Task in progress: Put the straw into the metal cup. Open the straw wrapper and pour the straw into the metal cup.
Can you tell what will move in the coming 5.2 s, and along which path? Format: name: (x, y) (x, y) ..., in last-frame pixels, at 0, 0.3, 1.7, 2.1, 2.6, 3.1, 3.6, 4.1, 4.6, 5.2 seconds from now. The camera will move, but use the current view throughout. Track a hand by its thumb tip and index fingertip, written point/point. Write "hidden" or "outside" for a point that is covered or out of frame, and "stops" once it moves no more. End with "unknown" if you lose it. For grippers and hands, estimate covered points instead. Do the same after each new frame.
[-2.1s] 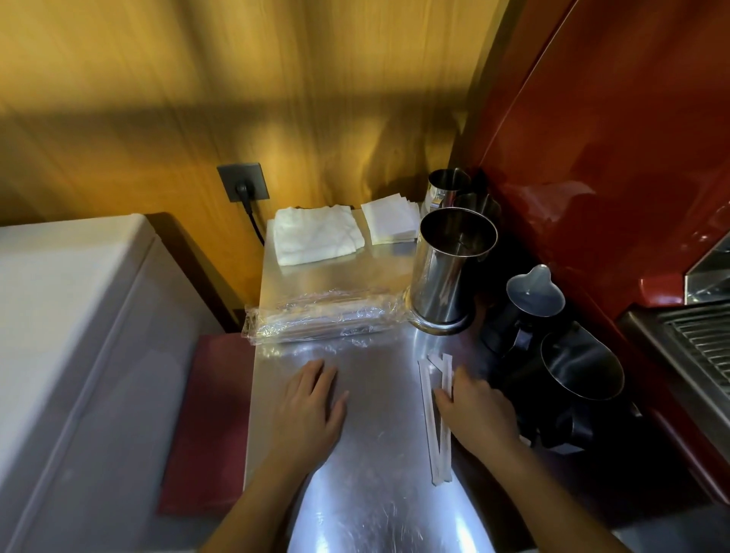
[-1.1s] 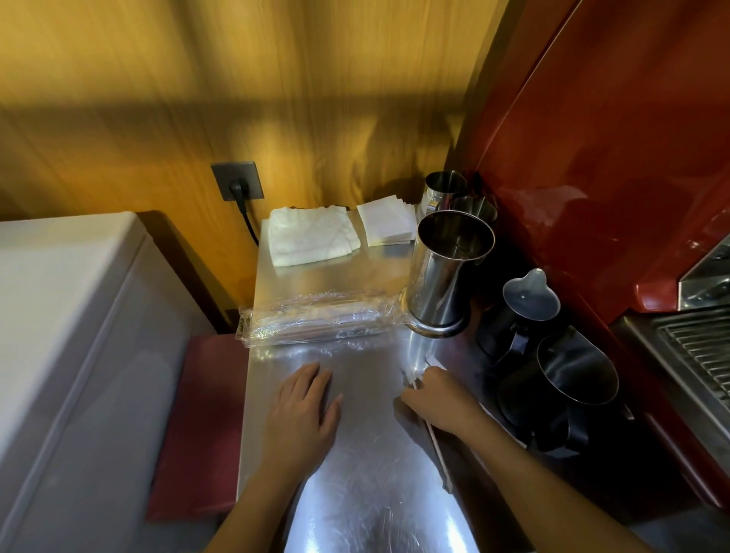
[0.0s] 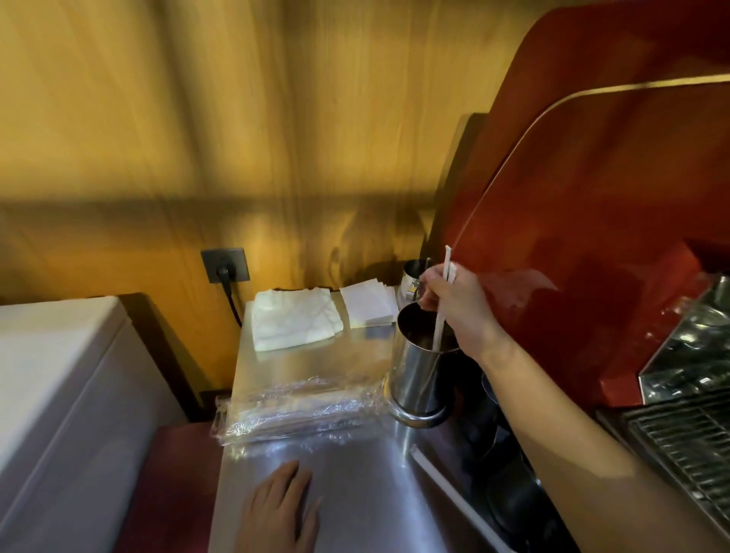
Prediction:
white paper-wrapped straw: (443, 299) (434, 329) hidden hidden hidden hidden hidden hidden hidden hidden
white paper-wrapped straw: (460, 502) (460, 502) (429, 438) (451, 294) hidden hidden hidden hidden hidden hidden
clear plastic bag: (301, 413) (301, 413) (301, 413) (301, 413) (301, 413) (301, 413) (300, 411) (305, 449) (302, 466) (307, 463)
bundle of paper-wrapped straws: (299, 415) (299, 415) (299, 415) (299, 415) (299, 415) (299, 415) (304, 417) (310, 455) (306, 482) (314, 505)
left hand: (321, 477)/(308, 495) (322, 481)/(309, 495) (317, 501)/(304, 486) (316, 503)/(304, 488) (317, 505)/(306, 494) (293, 452)/(291, 418) (290, 439)/(294, 410) (291, 498)/(299, 461) (307, 521)/(309, 469) (323, 500)/(312, 468)
right hand: (429, 272)/(422, 280) (415, 302)/(414, 305) (419, 407)/(424, 415) (454, 281)/(447, 290) (416, 322)/(417, 329) (338, 391)/(330, 382) (319, 431)/(311, 405) (313, 419)/(316, 411) (320, 426)/(328, 429) (297, 437)/(330, 419)

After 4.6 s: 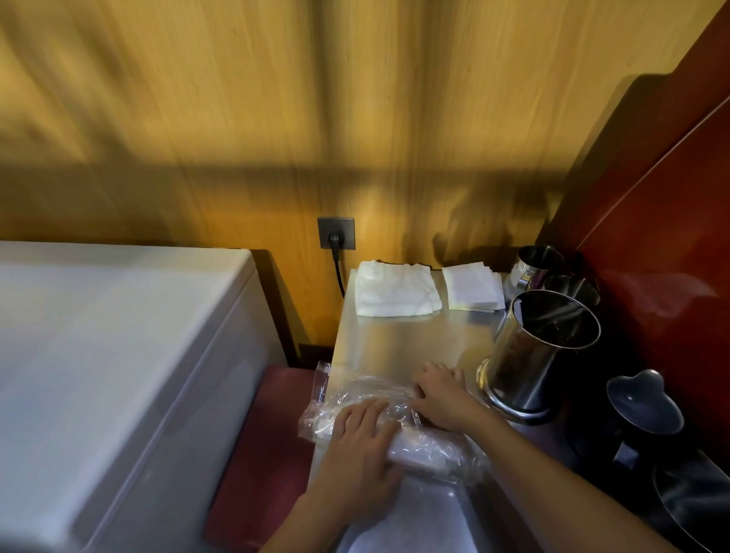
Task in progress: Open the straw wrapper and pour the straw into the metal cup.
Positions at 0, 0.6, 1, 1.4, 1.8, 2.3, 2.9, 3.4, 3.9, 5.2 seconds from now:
clear plastic bag: (394, 428) (401, 426) (390, 407) (389, 373) (393, 373) (387, 380) (355, 374) (372, 352) (346, 301) (383, 343)
bundle of paper-wrapped straws: (397, 442) (404, 465) (392, 472) (388, 462) (394, 469) (385, 467) (372, 456) (383, 460) (394, 412) (476, 399)
left hand: (395, 477)/(401, 431) (413, 462)/(404, 431) (412, 458)/(397, 437) (400, 473)/(400, 446) (402, 430)/(403, 411) (397, 278)/(400, 268) (461, 318)/(500, 292) (435, 264)/(436, 275) (429, 270)/(455, 230) (393, 270)/(378, 278)
right hand: (412, 396)/(421, 400) (395, 399)/(428, 390) (415, 358)/(413, 362) (418, 298)/(417, 304) (410, 295)/(414, 300) (407, 311)/(410, 272) (421, 342)/(406, 333) (437, 349)/(439, 355) (443, 357)/(452, 366) (522, 324)/(523, 327)

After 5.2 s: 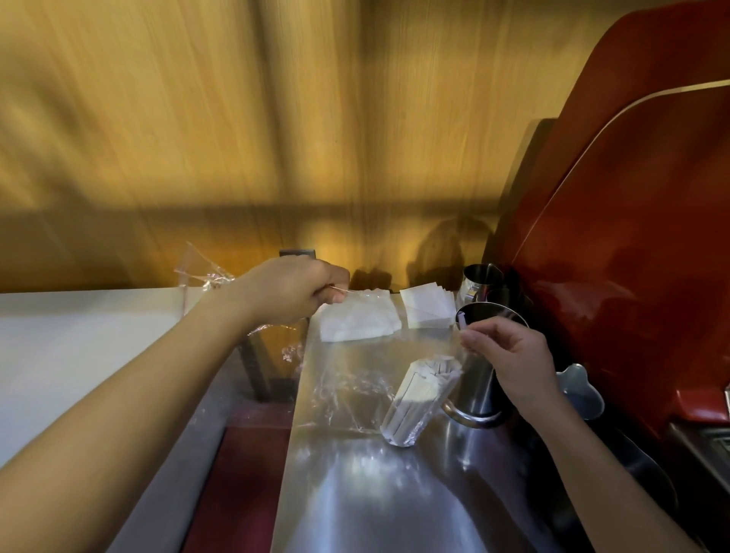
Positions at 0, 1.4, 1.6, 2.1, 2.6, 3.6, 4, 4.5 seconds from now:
clear plastic bag: (336, 359) (358, 363) (359, 365) (361, 363) (372, 372) (454, 209) (536, 168) (642, 190)
bundle of paper-wrapped straws: (419, 400) (446, 393) (432, 384) (405, 408) (410, 415) (492, 307) (585, 291) (661, 320)
left hand: (342, 292)/(329, 301) (349, 313)/(349, 316) (333, 318)/(333, 320) (329, 313)/(334, 320) (403, 322)/(404, 327) (459, 125)/(459, 136) (541, 72)/(539, 87) (645, 68)/(659, 64)
right hand: (459, 331)/(457, 333) (490, 334)/(484, 339) (475, 315)/(469, 323) (479, 301)/(472, 304) (484, 321)/(480, 325) (577, 316)/(581, 317) (712, 306)/(715, 305) outside

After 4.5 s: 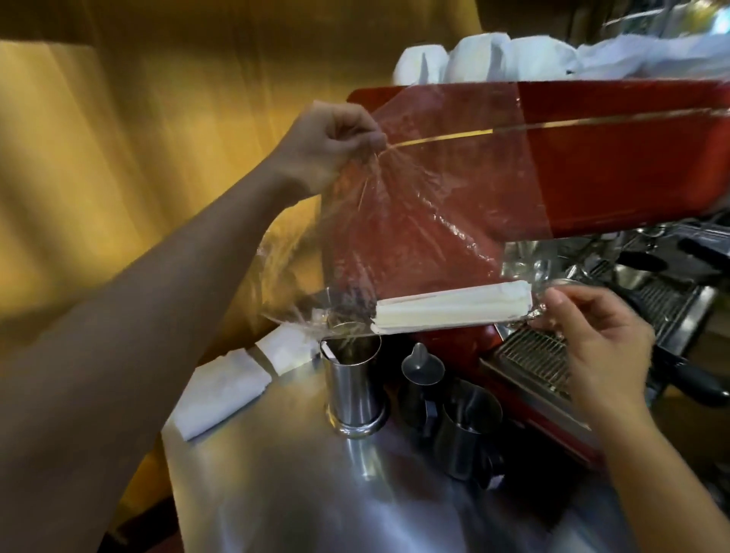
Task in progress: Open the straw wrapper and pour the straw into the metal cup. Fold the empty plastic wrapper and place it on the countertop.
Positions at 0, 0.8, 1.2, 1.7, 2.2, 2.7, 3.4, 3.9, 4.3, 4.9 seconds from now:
clear plastic bag: (411, 222) (402, 234) (370, 239) (359, 247) (328, 248) (311, 245) (312, 266) (309, 220) (297, 199) (284, 291)
bundle of paper-wrapped straws: (452, 308) (446, 316) (370, 333) (362, 329) (351, 323) (338, 331) (335, 341) stops
left hand: (383, 143)/(389, 141) (348, 181)/(354, 189) (318, 192)/(324, 198) (288, 211)/(294, 218) (254, 234)/(261, 235) (256, 254)/(253, 248) (269, 299)/(267, 300) (247, 253)/(248, 257) (212, 220)/(212, 227) (180, 307)/(176, 289)
right hand: (547, 290)/(548, 288) (539, 276)/(537, 274) (501, 257)/(496, 257) (445, 260)/(461, 244) (417, 232)/(411, 241) (405, 206)/(404, 217) (382, 274)/(376, 283) (380, 235)/(378, 253) (380, 208)/(376, 231) (363, 243)/(364, 267)

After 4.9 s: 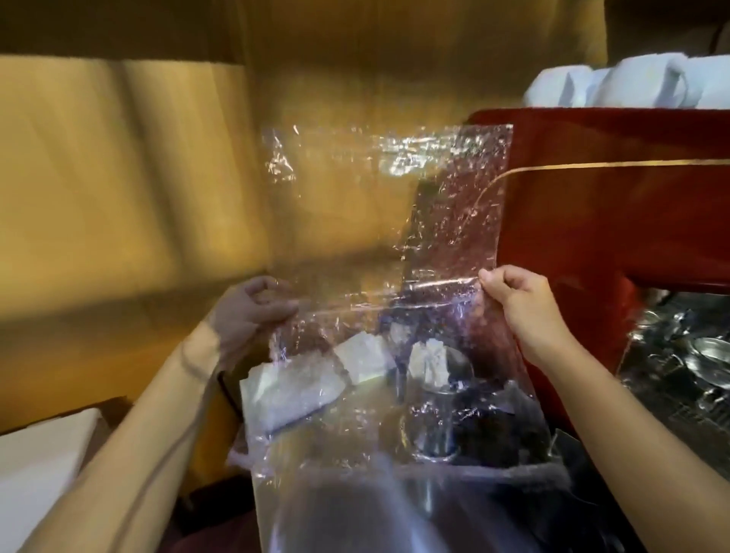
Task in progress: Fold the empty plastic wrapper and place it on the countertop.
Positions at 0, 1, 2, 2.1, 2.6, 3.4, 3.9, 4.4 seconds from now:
clear plastic bag: (394, 308) (371, 441) (372, 521) (373, 528) (364, 542) (346, 533) (346, 470) (344, 471)
left hand: (296, 310)/(293, 292) (297, 429)/(294, 432) (251, 472)/(253, 485) (241, 477)/(249, 489) (279, 472)/(284, 449) (313, 499)/(347, 438) (277, 462)/(309, 444) (302, 481)/(305, 483)
right hand: (479, 269)/(480, 294) (435, 390)/(435, 388) (438, 426)/(439, 427) (444, 432)/(450, 436) (443, 433)/(434, 445) (381, 488)/(369, 468) (390, 440)/(392, 437) (399, 459)/(398, 464)

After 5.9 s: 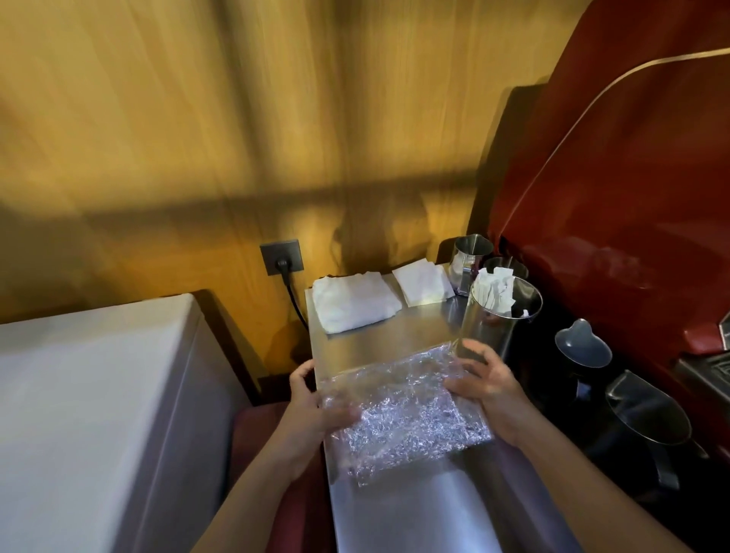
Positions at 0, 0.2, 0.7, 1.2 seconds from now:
clear plastic bag: (405, 413) (401, 413) (402, 407) (389, 412)
left hand: (360, 420)/(323, 362) (358, 428)/(348, 418) (324, 372)/(359, 383) (378, 410)/(369, 403)
right hand: (443, 384)/(454, 344) (441, 394)/(443, 376) (424, 356)/(424, 350) (402, 364)/(396, 347)

